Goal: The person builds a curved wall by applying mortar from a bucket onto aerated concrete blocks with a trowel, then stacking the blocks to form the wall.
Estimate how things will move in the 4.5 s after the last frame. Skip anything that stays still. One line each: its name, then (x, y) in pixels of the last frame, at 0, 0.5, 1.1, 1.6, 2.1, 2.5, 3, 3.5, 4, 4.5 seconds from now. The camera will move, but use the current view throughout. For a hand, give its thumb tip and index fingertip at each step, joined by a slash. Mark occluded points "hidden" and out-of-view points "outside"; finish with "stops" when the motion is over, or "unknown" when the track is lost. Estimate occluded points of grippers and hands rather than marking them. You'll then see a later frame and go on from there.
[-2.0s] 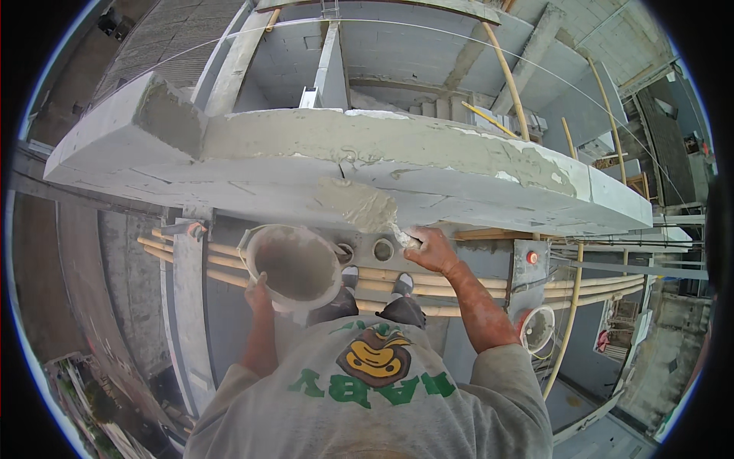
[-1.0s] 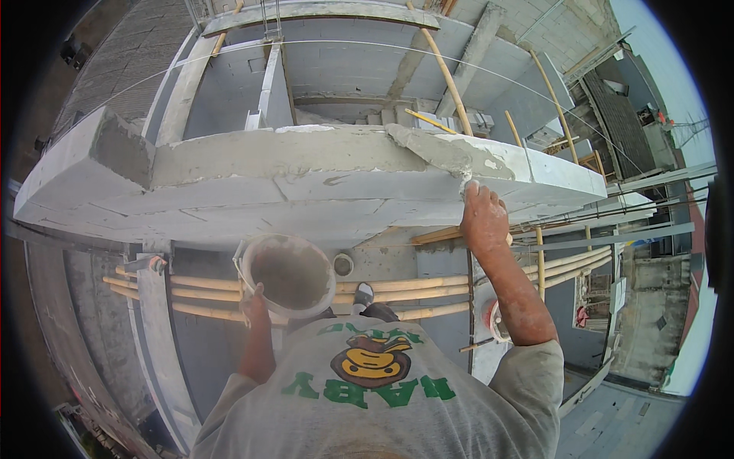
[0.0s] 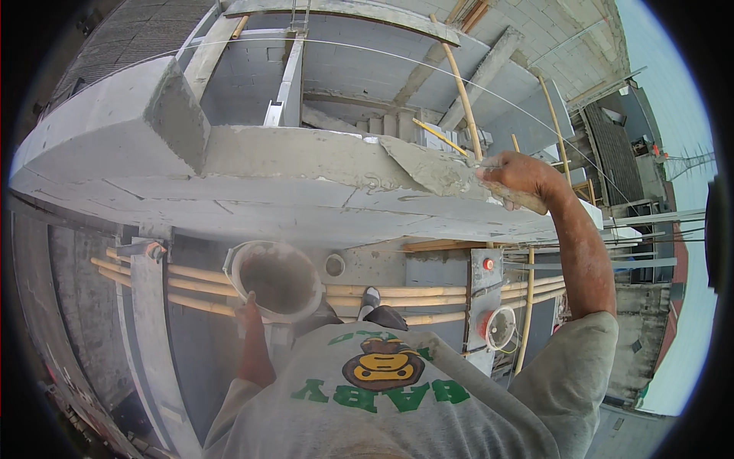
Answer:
red mortar bucket with pale wire handle: (275, 281) (273, 287) (278, 277) (292, 269) (274, 278) (264, 288) (266, 288) (314, 286) (416, 296) (485, 315)
pointed trowel with wooden handle: (456, 178) (453, 146) (418, 182) (495, 214) (436, 230) (392, 166) (466, 137) (350, 310) (389, 305) (485, 386)
left hand: (252, 296)/(248, 296) (251, 296)/(248, 297) (256, 281)/(248, 284) (265, 274)/(259, 271) (250, 286)/(246, 285) (243, 304)/(238, 302) (249, 305)/(244, 303) (285, 295)/(279, 291) (399, 287)/(395, 283) (483, 314)/(477, 300)
right hand: (479, 169)/(490, 181) (463, 135)/(471, 144) (436, 208)/(450, 213) (507, 237)/(514, 243) (462, 242)/(464, 248) (399, 183)/(419, 188) (469, 151)/(481, 157) (384, 320)/(391, 315) (448, 277)/(458, 265) (508, 309)/(510, 303)

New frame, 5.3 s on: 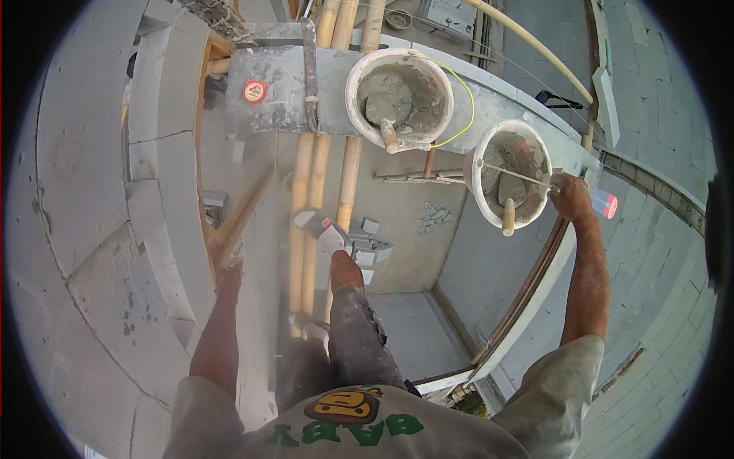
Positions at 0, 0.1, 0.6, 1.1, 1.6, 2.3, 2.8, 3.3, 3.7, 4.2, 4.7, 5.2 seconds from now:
red mortar bucket with pale wire handle: (509, 174) (506, 164) (500, 128) (499, 126) (499, 126) (499, 126) (499, 126) (499, 126) (499, 126) hidden hidden hidden
white aerated concrete block: hidden hidden hidden hidden hidden (218, 178) (242, 203) (246, 220) (257, 303) (295, 414) (330, 428) outside
left hand: (242, 262)/(240, 260) (240, 248)/(241, 248) (259, 205)/(257, 207) (253, 212)/(240, 214) (247, 214)/(243, 225) (219, 201)/(214, 221) (222, 200)/(227, 211) (221, 230)/(229, 230) (238, 321)/(250, 307) (313, 431)/(322, 411) (354, 453)/(354, 433) outside
right hand: (555, 192)/(551, 182) (550, 182)/(549, 175) (515, 175)/(525, 162) (312, 204)/(314, 190) (285, 193)/(287, 178) (260, 179)/(275, 174) (265, 182)/(266, 191) (269, 209)/(278, 217) (270, 287)/(292, 278) (258, 399)/(288, 390) (315, 414)/(321, 403) outside

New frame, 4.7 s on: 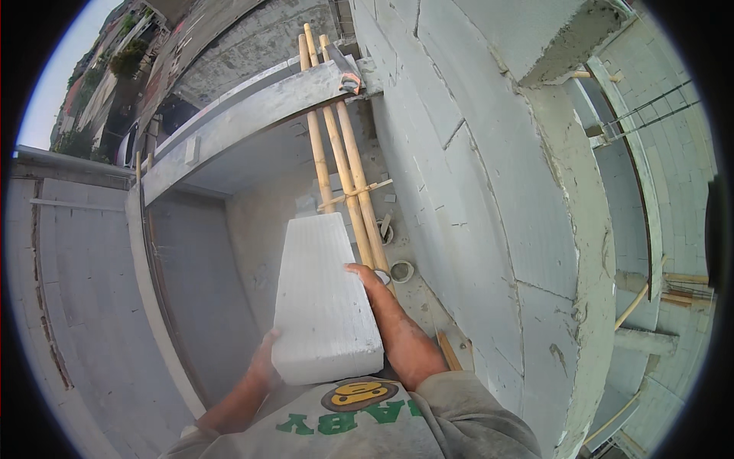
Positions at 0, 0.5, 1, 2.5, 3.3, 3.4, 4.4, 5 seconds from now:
white aerated concrete block: (323, 301) (315, 250) (357, 263) (600, 220) (578, 219) (577, 237) (563, 235) (577, 231)
left hand: (278, 331)/(294, 331) (226, 346)/(287, 317) (369, 299)/(413, 282) (579, 236)/(547, 272) (555, 180)/(531, 210) (523, 75)/(514, 83) outside outside
right hand: (344, 267)/(338, 272) (273, 307)/(324, 203) (376, 407)/(424, 376) (646, 379)/(698, 274) unknown

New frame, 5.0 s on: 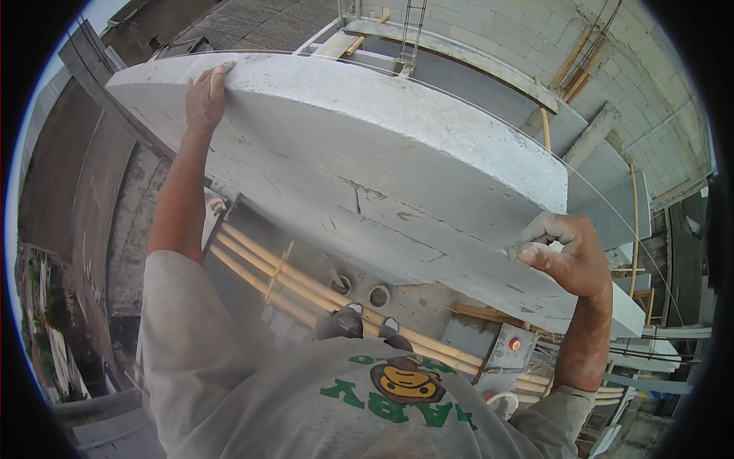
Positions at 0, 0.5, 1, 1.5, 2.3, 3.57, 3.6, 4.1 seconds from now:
white aerated concrete block: (390, 149) (346, 127) (313, 128) (455, 161) stops
left hand: (221, 71)/(230, 63) (233, 74)/(244, 63) (231, 71)/(242, 61) (218, 69)/(231, 57) (426, 329)/(417, 320) (456, 321)/(449, 316) (456, 321)/(449, 316) (492, 391)/(487, 386)
right hand: (524, 253)/(528, 237) outside/(322, 28) outside/(389, 1) (641, 257)/(611, 225) (484, 385)/(478, 388) (464, 359)/(457, 361) (467, 362)/(460, 363) (484, 409)/(476, 415)

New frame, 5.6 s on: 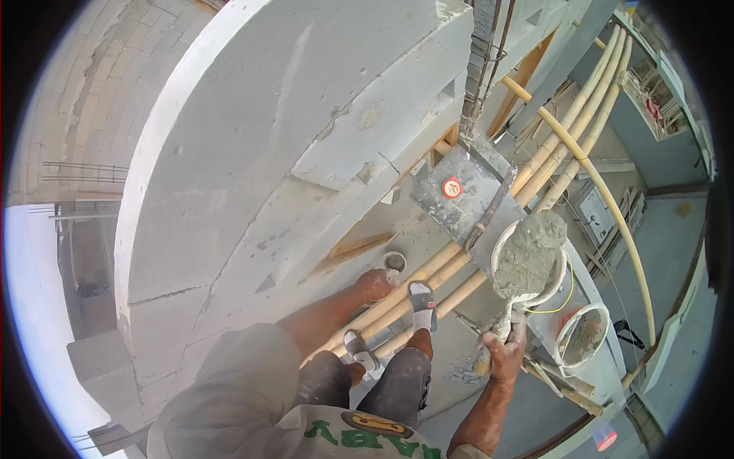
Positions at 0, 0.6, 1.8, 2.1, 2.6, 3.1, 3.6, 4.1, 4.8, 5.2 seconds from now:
wide trowel with wooden handle: (518, 281) (189, 120) (146, 366) (131, 366) (154, 382) (436, 374) (523, 255) (518, 276) (461, 24) (209, 122)
left hand: (396, 282)/(391, 272) (297, 352)/(300, 350) (280, 363)/(281, 359) (269, 367)/(270, 365) (272, 382)/(274, 379) (285, 339)/(286, 335) (486, 246)/(477, 237) (482, 263)/(482, 257) (317, 295)/(315, 280) (304, 352)/(305, 347)
right hand: (488, 332)/(498, 317) (264, 248)/(245, 185) (182, 406)/(171, 392) (153, 398)/(156, 388) (180, 412)/(174, 402) (413, 394)/(432, 385) (512, 277)/(513, 280) (509, 304)/(511, 294) (474, 221)/(501, 131) (291, 232)/(261, 164)

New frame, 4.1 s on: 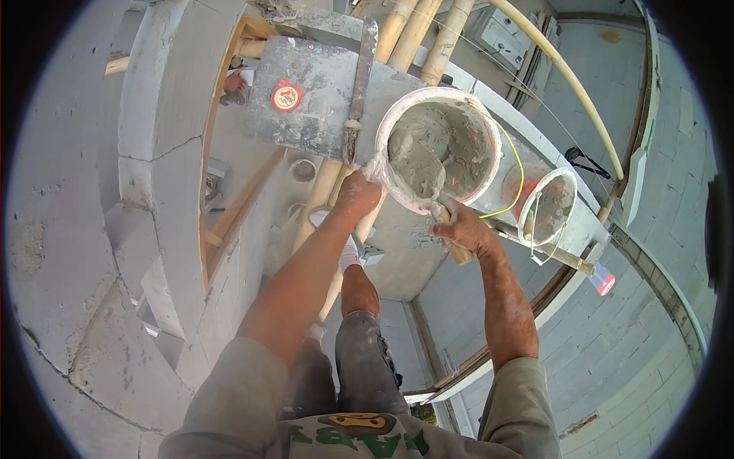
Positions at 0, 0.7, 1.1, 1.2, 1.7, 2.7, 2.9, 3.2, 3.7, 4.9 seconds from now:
wide trowel with wooden handle: (431, 189) hidden hidden hidden outside outside outside outside hidden hidden
left hand: (372, 180)/(370, 167) (209, 349)/(199, 330) (260, 360)/(258, 353) (260, 359)/(260, 353) (240, 387)/(236, 379) (243, 402)/(243, 398) (242, 397)/(243, 394) (247, 385)/(249, 382) (238, 372)/(237, 368) (261, 375)/(260, 372)

